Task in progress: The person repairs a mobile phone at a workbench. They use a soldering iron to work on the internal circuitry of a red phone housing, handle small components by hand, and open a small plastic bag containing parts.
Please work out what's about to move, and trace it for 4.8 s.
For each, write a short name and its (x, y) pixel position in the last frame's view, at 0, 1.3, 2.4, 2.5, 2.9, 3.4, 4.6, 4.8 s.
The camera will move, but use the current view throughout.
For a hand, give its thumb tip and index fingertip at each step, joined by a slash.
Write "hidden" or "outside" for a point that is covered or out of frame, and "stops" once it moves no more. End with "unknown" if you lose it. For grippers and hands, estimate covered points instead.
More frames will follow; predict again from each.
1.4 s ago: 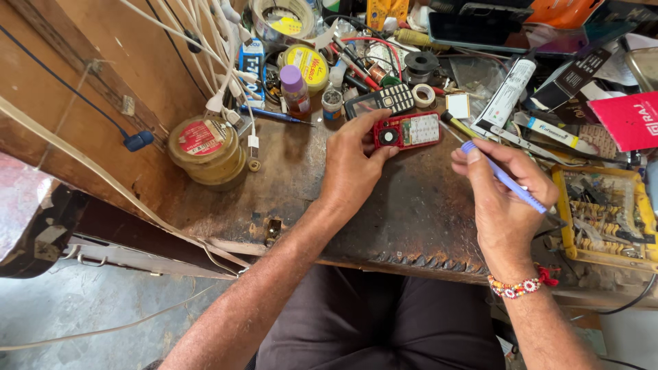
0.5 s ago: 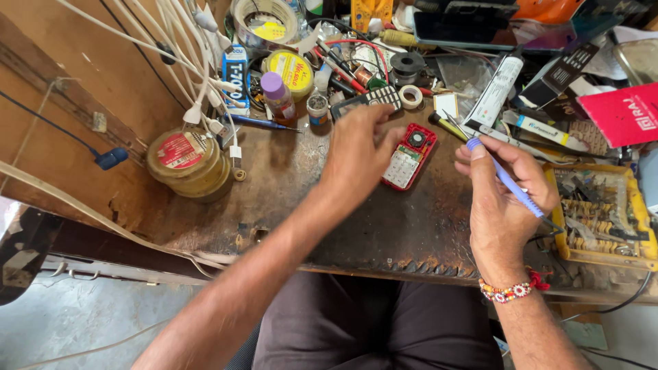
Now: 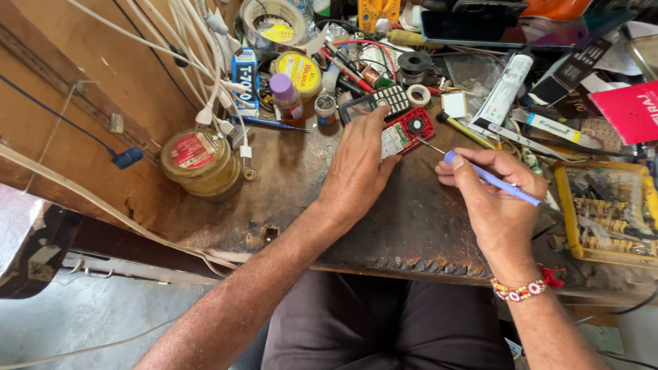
red phone housing: (403, 135) (404, 137) (404, 137) (404, 137) (404, 136) (406, 136) (417, 132) (409, 116)
blue-handled soldering iron: (483, 175) (471, 174) (469, 173) (468, 173) (468, 175) (471, 174) (576, 184) outside
left hand: (394, 160)/(384, 107) (390, 159)/(382, 112) (389, 159)/(383, 113) (389, 160)/(383, 113) (389, 159)/(383, 112) (389, 159)/(383, 112) (413, 149)/(406, 108) (525, 165)/(528, 104)
right hand: (460, 159)/(455, 152) (447, 163)/(446, 151) (445, 163)/(445, 152) (444, 164)/(443, 153) (443, 164)/(443, 154) (448, 161)/(447, 150) (535, 145)/(536, 137) outside

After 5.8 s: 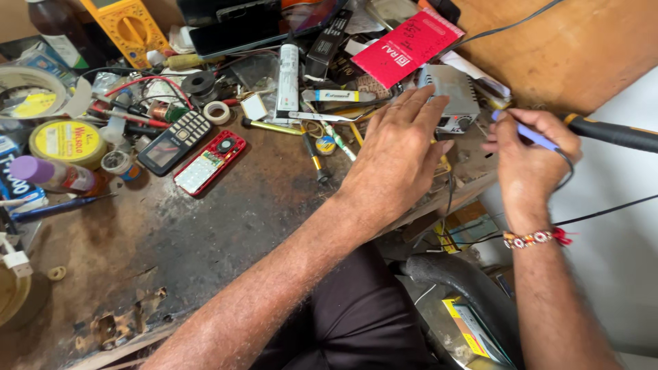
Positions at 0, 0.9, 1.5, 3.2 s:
blue-handled soldering iron: (525, 132) (520, 121) (517, 114) (517, 114)
left hand: (444, 144)/(441, 95) (610, 134)/(643, 74) unknown
right hand: (504, 111)/(506, 115) (539, 209)/(537, 208) outside unknown

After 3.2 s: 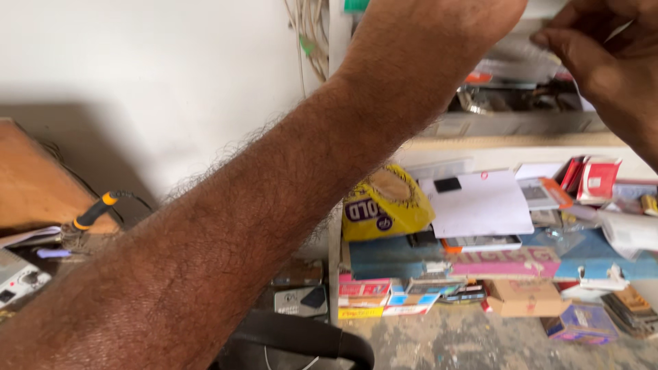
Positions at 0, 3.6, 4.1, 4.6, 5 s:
clear bubble-wrap bag: (519, 57) (550, 56) (462, 88) (328, 136) outside
right hand: (546, 33)/(547, 41) (523, 89)/(518, 64) unknown

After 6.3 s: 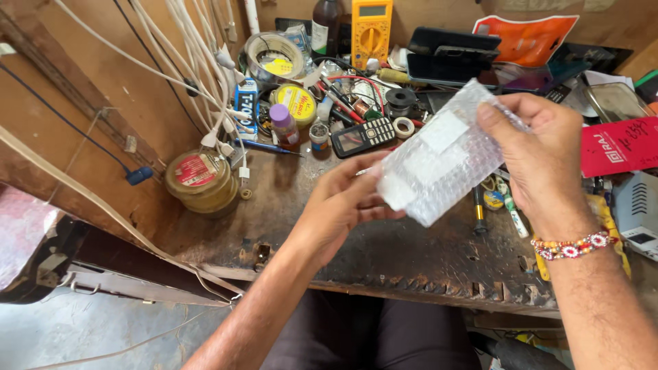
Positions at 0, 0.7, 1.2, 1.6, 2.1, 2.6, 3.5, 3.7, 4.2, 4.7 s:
clear bubble-wrap bag: (444, 154) (424, 133) (415, 115) (417, 143) (431, 138) (434, 112) (432, 127) (422, 119) (442, 103) (453, 104)
small white phone part: (445, 129) (425, 117) hidden hidden hidden hidden hidden hidden (471, 88) (473, 93)
left hand: (379, 172)/(393, 159) (374, 151)/(388, 149) (401, 122)/(405, 121) (403, 139)/(409, 144) (411, 142)/(402, 141) (432, 127)/(434, 120) (416, 132)/(417, 134) (422, 126)/(428, 133) (399, 120)/(411, 128) (395, 138)/(406, 136)
right hand: (480, 111)/(482, 106) (467, 100)/(474, 92) (415, 122)/(440, 98) (421, 141)/(430, 130) (415, 147)/(423, 141) (422, 141)/(428, 138) (425, 151)/(428, 144) (421, 150)/(426, 145) (489, 115)/(492, 112) (514, 61)/(497, 81)

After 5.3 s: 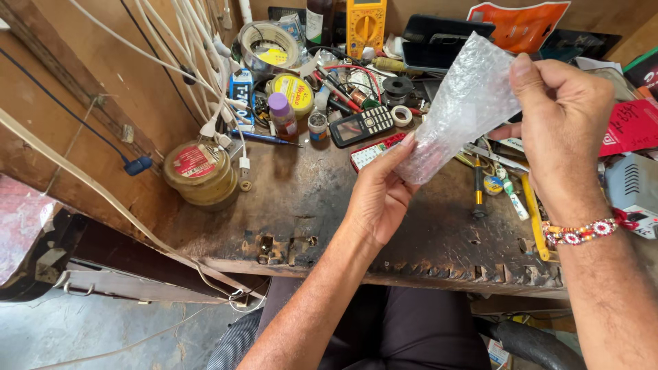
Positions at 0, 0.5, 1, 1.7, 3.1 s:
clear bubble-wrap bag: (460, 106) (445, 96) (463, 70) (465, 78) (402, 104)
small white phone part: hidden hidden (466, 68) (424, 127) (325, 141)
left hand: (402, 140)/(414, 136) (374, 141)/(390, 139) (395, 136)/(394, 126) (414, 141)/(405, 122) (321, 154)/(309, 118)
right hand: (517, 60)/(502, 80) (499, 43)/(495, 68) (545, 6)/(514, 26) (539, 21)/(524, 56) (332, 126)/(335, 118)

